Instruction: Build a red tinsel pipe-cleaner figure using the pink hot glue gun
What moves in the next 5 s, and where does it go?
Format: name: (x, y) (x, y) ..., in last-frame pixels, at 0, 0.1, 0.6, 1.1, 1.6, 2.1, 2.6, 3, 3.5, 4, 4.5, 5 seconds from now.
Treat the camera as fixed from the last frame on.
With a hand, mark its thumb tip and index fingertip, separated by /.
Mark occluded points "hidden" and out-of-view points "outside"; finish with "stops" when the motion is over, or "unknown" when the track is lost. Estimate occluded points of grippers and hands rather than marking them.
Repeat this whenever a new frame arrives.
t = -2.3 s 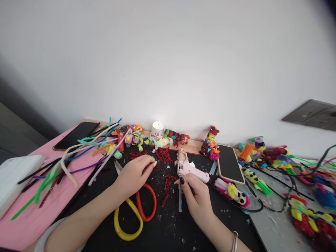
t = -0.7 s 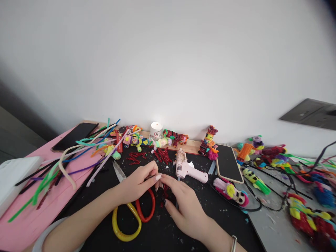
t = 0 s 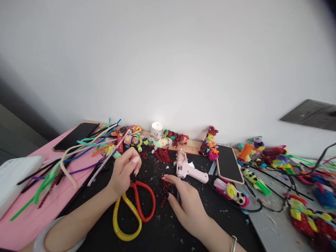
short red tinsel pipe-cleaner piece: (143, 153) (143, 153) (143, 153) (144, 151) (140, 148) (141, 148) (169, 189) (170, 187) (170, 183) (168, 185) (170, 180) (170, 179)
left hand: (138, 155)/(136, 167) (137, 151)/(133, 162) (138, 152)/(139, 153) (141, 152)/(141, 152) (140, 151)/(144, 146) (139, 149)/(145, 145) (165, 190)/(164, 195) (167, 188)/(168, 196) (166, 181)/(165, 191) (166, 178)/(164, 188) stops
right hand: (171, 195)/(165, 179) (173, 194)/(167, 179) (179, 188)/(178, 198) (179, 187)/(176, 192) (179, 187)/(174, 191) (178, 186)/(174, 190) (174, 190)/(170, 193) (176, 188)/(175, 197) (175, 188)/(176, 199) (175, 192)/(174, 202) (178, 184)/(174, 190) (178, 184)/(174, 189)

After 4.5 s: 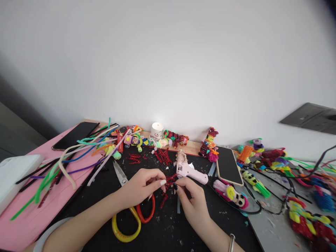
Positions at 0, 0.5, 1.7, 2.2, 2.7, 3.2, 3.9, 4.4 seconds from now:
short red tinsel pipe-cleaner piece: (171, 181) (171, 181) (163, 164) stops
left hand: (166, 180)/(165, 187) (164, 180)/(164, 188) (158, 167)/(157, 173) stops
right hand: (178, 186)/(174, 191) (178, 185)/(173, 191) (180, 182)/(180, 195) (177, 185)/(176, 195) (181, 183)/(175, 189) (174, 188)/(175, 198) (186, 179)/(177, 176) (190, 176)/(190, 162)

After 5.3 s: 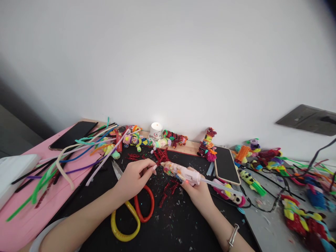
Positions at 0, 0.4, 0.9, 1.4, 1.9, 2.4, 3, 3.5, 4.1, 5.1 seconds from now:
right hand: (181, 179)/(184, 180) (181, 180)/(185, 181) (180, 180)/(185, 181) (181, 180)/(185, 181) (181, 179)/(187, 181) (182, 179)/(187, 181) (182, 178)/(188, 180) (184, 177)/(189, 179) (184, 175)/(186, 177) (185, 174)/(184, 174)

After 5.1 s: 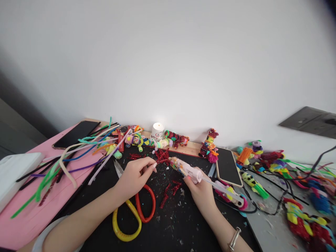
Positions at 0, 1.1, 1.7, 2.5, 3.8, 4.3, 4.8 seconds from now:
short red tinsel pipe-cleaner piece: (162, 162) (162, 162) (172, 175) (174, 181) (170, 188) stops
left hand: (155, 165)/(156, 171) (157, 165)/(156, 171) (165, 177)/(164, 186) (168, 182)/(169, 191) (166, 182)/(163, 192) (166, 184)/(162, 193) (166, 187)/(164, 195)
right hand: (187, 175)/(186, 175) (199, 177)/(191, 164) (182, 182)/(177, 180) (176, 183)/(173, 187) (173, 191)/(174, 196) stops

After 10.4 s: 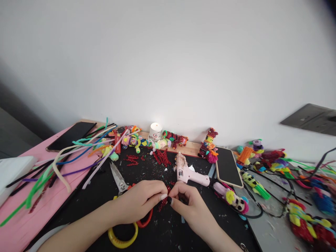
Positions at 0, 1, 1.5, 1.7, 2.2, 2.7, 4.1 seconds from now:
red tinsel pipe-cleaner figure: (166, 197) (168, 192) (167, 192) (167, 192) (169, 189) (170, 190) (168, 192)
left hand: (164, 193)/(162, 202) (164, 196)/(165, 197) (163, 193)/(164, 195) (164, 193)/(165, 194) (162, 190)/(166, 191) (161, 189)/(167, 189) (162, 194)/(161, 196)
right hand: (172, 200)/(171, 203) (173, 192)/(173, 197) (173, 194)/(170, 200) (174, 194)/(170, 200) (174, 194)/(170, 200) (173, 190)/(170, 184) (171, 193)/(171, 194)

